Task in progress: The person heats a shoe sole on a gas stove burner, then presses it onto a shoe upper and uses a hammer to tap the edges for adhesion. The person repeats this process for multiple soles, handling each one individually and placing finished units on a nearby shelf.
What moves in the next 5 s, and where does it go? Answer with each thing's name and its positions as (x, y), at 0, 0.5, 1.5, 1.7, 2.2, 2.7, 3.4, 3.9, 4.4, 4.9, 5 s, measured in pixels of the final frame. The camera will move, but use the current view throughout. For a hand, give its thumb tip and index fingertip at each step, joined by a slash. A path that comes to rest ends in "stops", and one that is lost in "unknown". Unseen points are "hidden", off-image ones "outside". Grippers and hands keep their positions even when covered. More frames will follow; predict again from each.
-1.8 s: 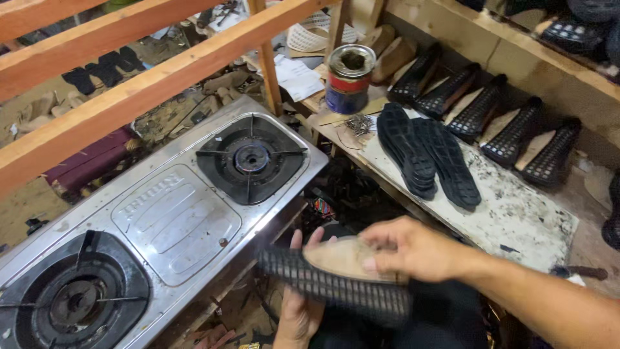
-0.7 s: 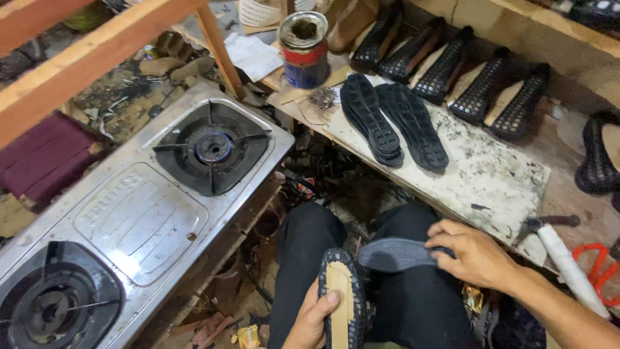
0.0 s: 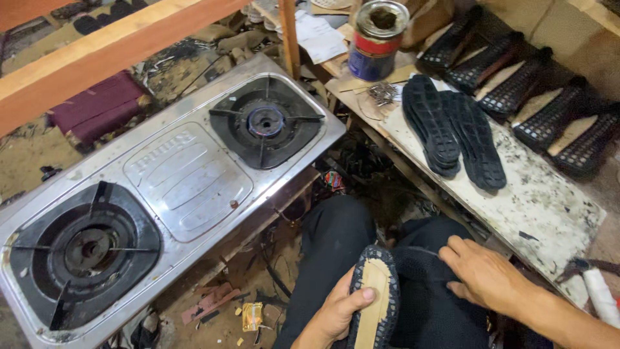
black woven shoe upper on a wooden last: (373, 301) (372, 298) (376, 273) (374, 273) (366, 290) (414, 347) outside outside outside outside outside
black rubber sole: (431, 262) (440, 250) (170, 139) (201, 113) (399, 145) outside outside outside outside outside outside
left hand: (370, 291)/(381, 267) (367, 288)/(380, 264) (367, 291)/(379, 267) (368, 294)/(380, 270) (364, 282)/(368, 264) (381, 302)/(388, 276) (393, 314)/(408, 298) (398, 338)/(398, 309) outside/(382, 333) outside/(354, 342) outside/(345, 341)
right hand: (453, 291)/(443, 259) (472, 269)/(464, 248) (198, 141)/(206, 137) (224, 121)/(232, 117) (406, 171)/(417, 141) outside/(450, 343) outside outside outside outside outside

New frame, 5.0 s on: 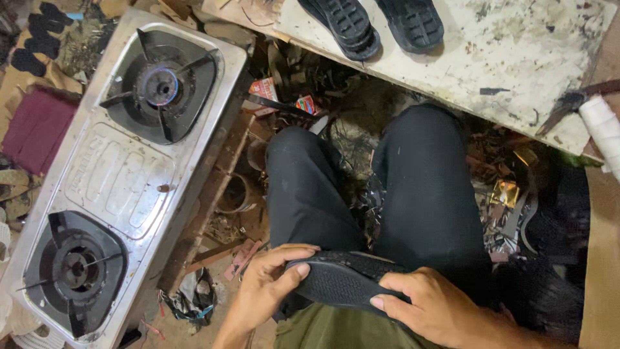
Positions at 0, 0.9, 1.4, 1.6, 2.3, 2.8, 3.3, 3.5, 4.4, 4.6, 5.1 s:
black woven shoe upper on a wooden last: (356, 263) (366, 267) (362, 262) (367, 210) (363, 206) (363, 212) (375, 244) (374, 242) (351, 262) (350, 258) (336, 270)
black rubber sole: (351, 285) (364, 289) (357, 287) (374, 241) (366, 220) (373, 223) (374, 258) (377, 263) (340, 278) (337, 280) (334, 295)
left hand: (306, 270)/(312, 259) (343, 278)/(339, 259) (333, 274)/(330, 261) (342, 258)/(332, 238) (361, 192)/(350, 178) (362, 182)/(352, 144) (380, 231)/(379, 200) (377, 236)/(369, 206) (345, 294)/(341, 260) (342, 284)/(335, 265) (314, 300)/(314, 277)
right hand: (374, 300)/(381, 296) (385, 291)/(395, 285) (391, 287)/(393, 258) (402, 239)/(407, 199) (388, 206)/(396, 188) (385, 197)/(395, 185) (392, 246)/(402, 229) (390, 251)/(399, 229) (355, 285)/(368, 271) (348, 283)/(365, 272) (355, 300)/(362, 288)

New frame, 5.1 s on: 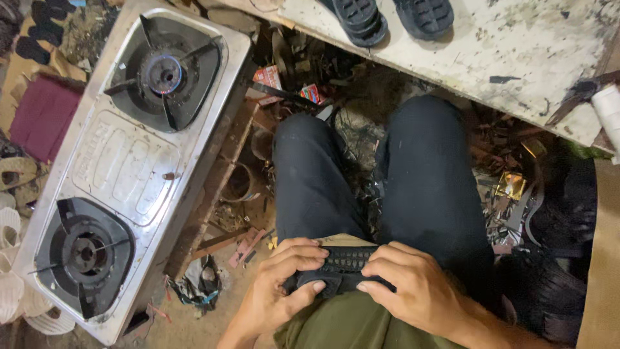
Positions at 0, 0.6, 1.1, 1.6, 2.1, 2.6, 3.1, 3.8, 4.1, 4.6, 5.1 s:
black woven shoe upper on a wooden last: (344, 257) (348, 263) (349, 266) (354, 273) (381, 277) (383, 286) (364, 265) (369, 269) stops
black rubber sole: (341, 282) (339, 288) (351, 290) (361, 292) (390, 289) (386, 301) (367, 262) (368, 292) (371, 288) (371, 291) (375, 285)
left hand: (321, 286)/(322, 264) (338, 297)/(335, 279) (336, 299)/(329, 280) (327, 323)/(329, 271) (384, 300)/(381, 257) (383, 317)/(383, 270) (349, 274)/(335, 228) (349, 300)/(353, 265) (354, 295)/(357, 262) (358, 300)/(359, 262) (357, 298)/(360, 270)
right hand: (363, 287)/(370, 276) (351, 287)/(368, 281) (370, 289)/(386, 280) (390, 287)/(391, 255) (400, 298)/(399, 261) (405, 308)/(403, 279) (411, 291)/(398, 231) (388, 297)/(389, 276) (388, 297)/(392, 284) (383, 296)/(392, 288) (388, 291)/(396, 271)

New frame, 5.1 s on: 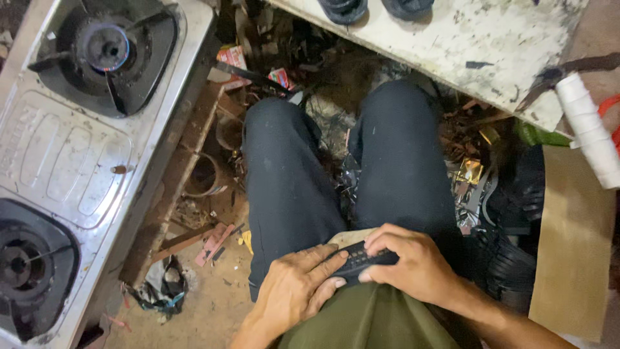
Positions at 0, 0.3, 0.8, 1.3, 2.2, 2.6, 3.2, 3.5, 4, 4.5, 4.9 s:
black woven shoe upper on a wooden last: (355, 254) (358, 259) (320, 257) (353, 264) (360, 225) (361, 214) (365, 208) (389, 265) (397, 309) (359, 300) (354, 202)
black rubber sole: (356, 270) (359, 276) (322, 277) (377, 257) (377, 227) (379, 214) (379, 209) (403, 264) (392, 238) (383, 218) (377, 205)
hammer with white-wrapped handle: (583, 114) (583, 114) (583, 114) (579, 105) (439, 229) (424, 199) (462, 235) (492, 276) (502, 283) (511, 305) (436, 291)
left hand: (340, 285)/(342, 257) (339, 285)/(341, 259) (257, 269)/(259, 240) (315, 175)/(345, 166) (357, 159)/(362, 170) (377, 171)/(363, 164) (389, 231)/(376, 174) (399, 286)/(401, 238) (403, 332)/(429, 263) outside/(434, 275) (340, 200)/(384, 213)
right hand: (370, 275)/(376, 255) (381, 276)/(376, 252) (463, 202)/(464, 181) (566, 118)/(590, 80) (400, 213)/(395, 203) (397, 176)/(391, 170) (423, 235)/(417, 209) (449, 277)/(435, 245) (457, 287)/(439, 262) (446, 291)/(435, 242) (412, 288)/(420, 251)

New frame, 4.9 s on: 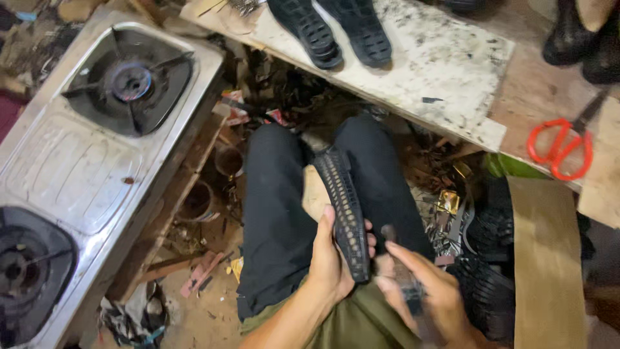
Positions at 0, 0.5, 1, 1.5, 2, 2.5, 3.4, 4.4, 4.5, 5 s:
black woven shoe upper on a wooden last: (336, 211) (333, 207) (334, 215) (334, 220) (337, 217) (335, 206) (332, 229) (313, 235) (323, 217) (334, 214)
black rubber sole: (356, 213) (351, 208) (352, 216) (353, 222) (358, 215) (354, 206) (356, 231) (334, 227) (342, 218) (351, 214)
hammer with white-wrapped handle: (409, 286) (416, 278) (406, 244) (399, 224) (409, 236) (403, 217) (432, 243) (376, 250) (378, 265) (414, 265)
left hand: (324, 210)/(362, 221) (323, 214)/(353, 222) (323, 224)/(357, 237) (319, 228)/(357, 239) (326, 185)/(328, 168) (344, 183)/(339, 175) (350, 252)/(338, 214) (279, 221)/(314, 236) (306, 224)/(336, 228) (326, 223)/(343, 221)
right hand: (387, 283)/(393, 249) (382, 266)/(383, 249) (383, 236)/(378, 228) (375, 211)/(371, 211) (395, 218)/(379, 215) (380, 207)/(371, 206) (397, 251)/(385, 234) (356, 281)/(345, 243) (362, 266)/(352, 230) (388, 263)/(379, 256)

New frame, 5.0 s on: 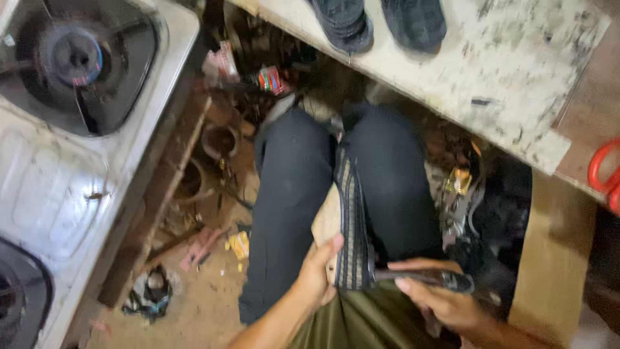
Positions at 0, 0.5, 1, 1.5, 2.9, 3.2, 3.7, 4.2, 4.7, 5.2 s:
black woven shoe upper on a wooden last: (347, 223) (339, 234) (344, 227) (337, 195) (356, 187) (361, 185) (351, 186) (351, 189) stops
black rubber sole: (366, 225) (360, 234) (363, 227) (350, 210) (364, 178) (371, 174) (366, 175) (366, 176) (359, 177) (362, 179)
hammer with white-wrapped handle: (431, 285) (426, 276) (423, 259) (403, 282) (417, 218) (418, 218) (470, 215) (464, 301) (404, 199) (489, 240)
left hand: (338, 236)/(356, 230) (332, 250)/(339, 235) (336, 242)/(346, 226) (312, 252)/(299, 190) (335, 208)/(335, 150) (334, 204)/(338, 147) (330, 210)/(333, 148) stops
right hand: (403, 280)/(393, 267) (396, 272)/(386, 260) (398, 258)/(386, 254) (393, 290)/(392, 262) (420, 258)/(425, 230) (420, 245)/(427, 223) (451, 236)/(453, 225) (413, 266)/(416, 251) (398, 230)/(407, 211) (461, 260)/(469, 227)

